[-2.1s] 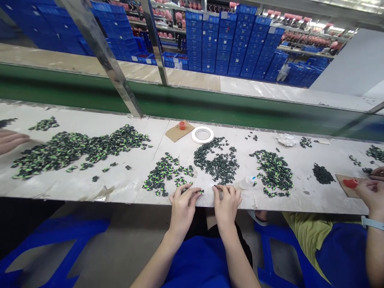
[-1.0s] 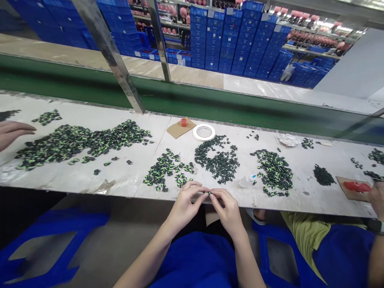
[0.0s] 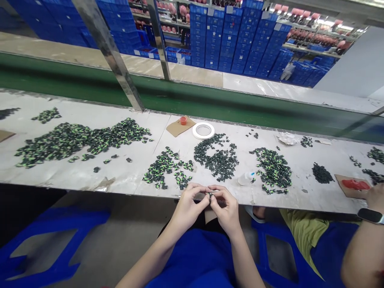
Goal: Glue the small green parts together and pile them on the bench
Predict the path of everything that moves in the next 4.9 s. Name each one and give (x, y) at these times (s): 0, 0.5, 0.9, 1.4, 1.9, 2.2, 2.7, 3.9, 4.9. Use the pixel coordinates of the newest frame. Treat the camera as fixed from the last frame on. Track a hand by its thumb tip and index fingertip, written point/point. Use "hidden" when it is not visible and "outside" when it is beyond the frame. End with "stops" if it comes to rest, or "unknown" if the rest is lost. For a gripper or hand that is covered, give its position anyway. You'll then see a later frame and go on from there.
small glue bottle with blue tip: (246, 178) (246, 178) (246, 178) (244, 180) (242, 189) (236, 184) (231, 184) (230, 184) (244, 177)
left hand: (208, 195)/(211, 193) (214, 199)/(217, 193) (190, 176)/(193, 175) (197, 177)/(204, 179) (204, 183)/(206, 184) (203, 183)/(209, 179) (205, 183)/(208, 179) (206, 183)/(209, 183) (201, 181)/(206, 180)
right hand: (212, 197)/(210, 200) (217, 201)/(214, 203) (258, 189)/(258, 187) (236, 181)/(244, 177) (238, 189)/(240, 188) (239, 180)/(237, 188) (231, 179)/(231, 187) (230, 179)/(230, 188) (220, 185)/(218, 182)

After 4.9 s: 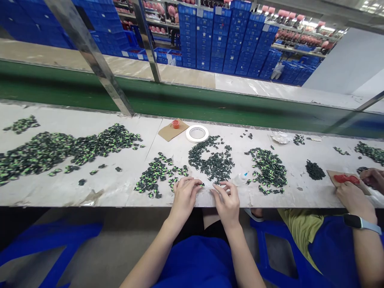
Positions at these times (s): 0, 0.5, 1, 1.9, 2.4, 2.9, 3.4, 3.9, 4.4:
small glue bottle with blue tip: (241, 179) (241, 179) (241, 179) (241, 179) (241, 179) (241, 181) (233, 189) (225, 188) (225, 189)
small green and black part: (203, 185) (201, 185) (205, 187) (213, 196) hidden hidden hidden hidden hidden
small dark plastic piece: hidden (216, 182) (208, 187) (215, 196) hidden hidden hidden hidden hidden
small green and black part: hidden hidden hidden hidden hidden (191, 177) (204, 189) stops
left hand: (197, 186)/(202, 185) (195, 187)/(200, 185) (199, 189)/(205, 187) (212, 198)/(214, 196) (183, 176)/(189, 175) (188, 176)/(193, 178) (201, 190)/(204, 190) stops
right hand: (217, 189)/(214, 187) (219, 182)/(213, 183) (209, 189)/(205, 186) (214, 200)/(218, 192) (257, 185)/(255, 183) (234, 182)/(239, 178) (233, 185)/(233, 191) (224, 184)/(227, 192) (224, 184)/(227, 193)

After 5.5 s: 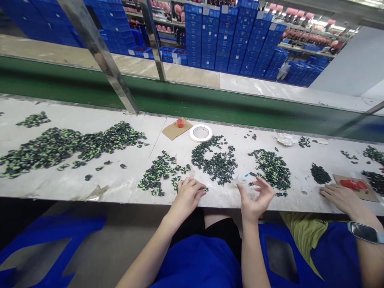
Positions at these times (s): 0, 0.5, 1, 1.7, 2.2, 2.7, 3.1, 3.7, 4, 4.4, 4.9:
small glue bottle with blue tip: (242, 180) (242, 180) (242, 180) (242, 180) (242, 180) (242, 180) (242, 180) (246, 185) (245, 191) (232, 190) (229, 190)
small green and black part: (207, 189) (204, 189) (205, 185) (212, 192) (212, 194) (224, 199) hidden hidden hidden hidden hidden
small dark plastic piece: hidden hidden (208, 184) (213, 192) (213, 194) (225, 200) hidden hidden hidden hidden hidden
small green and black part: hidden hidden hidden hidden hidden hidden hidden (194, 166) (201, 175) (209, 189) (209, 189)
left hand: (203, 191)/(206, 190) (199, 190)/(203, 190) (202, 186)/(206, 184) (209, 194)/(212, 192) (210, 197)/(213, 195) (215, 196)/(216, 181) (185, 167)/(192, 165) (187, 170)/(198, 169) (207, 187)/(211, 188) stops
right hand: (238, 182)/(255, 179) (213, 177)/(208, 179) (209, 185)/(205, 183) (214, 194)/(214, 183) (214, 197)/(214, 187) (230, 202)/(227, 201) (240, 184)/(250, 176) (238, 188)/(244, 186) (246, 188)/(243, 190) (231, 186)/(231, 192) (227, 185)/(227, 192)

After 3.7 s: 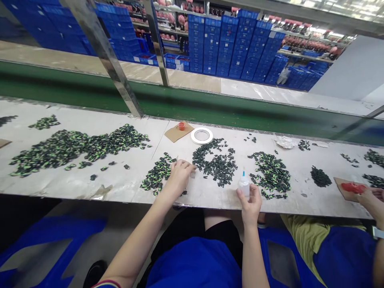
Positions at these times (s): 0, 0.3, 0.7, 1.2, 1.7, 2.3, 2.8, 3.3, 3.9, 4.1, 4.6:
small glue bottle with blue tip: (245, 186) (244, 192) (231, 191) (228, 190) (228, 191) (242, 180) stops
small green and black part: (195, 167) (201, 177) (209, 190) (209, 190) (209, 191) (209, 191) (209, 191) (204, 189) (208, 188) (209, 188) (211, 188)
left hand: (188, 171)/(198, 171) (207, 189)/(211, 190) (207, 192)/(209, 188) (207, 191)/(209, 188) (207, 190)/(208, 189) (206, 191)/(209, 189) (205, 190)/(208, 191) (199, 190)/(203, 189) (205, 190)/(208, 188) (206, 190)/(209, 188) (209, 191)/(211, 190)
right hand: (237, 189)/(243, 187) (245, 189)/(243, 191) (230, 187)/(231, 194) (226, 186)/(227, 194) (227, 186)/(228, 194) (239, 183)/(250, 183) (229, 185)/(240, 184) (218, 179)/(218, 184) (214, 186)/(212, 185) (212, 187)/(209, 186) (213, 190)/(212, 186)

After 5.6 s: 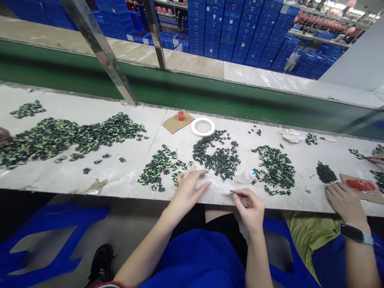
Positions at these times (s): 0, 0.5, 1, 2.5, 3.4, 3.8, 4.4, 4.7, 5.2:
small glue bottle with blue tip: (247, 177) (246, 177) (245, 188) (229, 185) (242, 187) (217, 183) (207, 182) stops
small green and black part: hidden hidden (209, 185) (209, 186) (208, 186) (199, 182) (186, 181) (189, 183) (208, 197)
left hand: (208, 182)/(208, 174) (192, 164)/(195, 167) (209, 189)/(209, 187) (207, 189)/(208, 185) (206, 188)/(208, 185) (195, 183)/(199, 184) (183, 182)/(184, 181) (185, 185)/(188, 183) (204, 198)/(209, 196)
right hand: (235, 194)/(234, 194) (238, 179)/(247, 174) (241, 185)/(242, 183) (228, 179)/(228, 187) (238, 181)/(239, 183) (211, 190)/(222, 179) (209, 170)/(206, 170) (210, 170)/(208, 171) (221, 199)/(219, 195)

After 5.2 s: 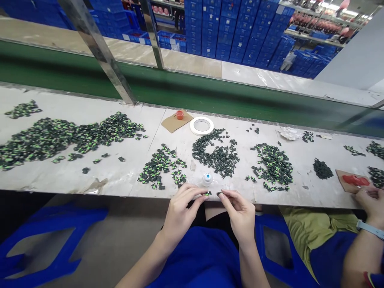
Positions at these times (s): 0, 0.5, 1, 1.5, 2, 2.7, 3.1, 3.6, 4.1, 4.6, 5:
small glue bottle with blue tip: (207, 179) (207, 179) (207, 179) (207, 179) (207, 179) (209, 178) (232, 182) (225, 183) stops
small green and black part: (208, 194) (211, 195) (213, 196) (211, 199) (242, 183) hidden hidden hidden hidden hidden hidden
small dark plastic piece: (218, 194) (213, 195) (214, 196) (212, 199) (244, 183) hidden hidden hidden hidden hidden hidden
left hand: (204, 195)/(209, 192) (207, 196)/(215, 194) (211, 199)/(215, 196) (209, 201)/(212, 198) (200, 193)/(202, 186) (181, 185)/(193, 185) (204, 186)/(205, 187) (200, 187)/(202, 185) stops
right hand: (221, 195)/(219, 192) (214, 198)/(212, 197) (214, 198)/(216, 190) (212, 201)/(216, 193) (246, 185)/(246, 184) (204, 184)/(208, 174) (228, 184)/(232, 181) (226, 178)/(225, 186) stops

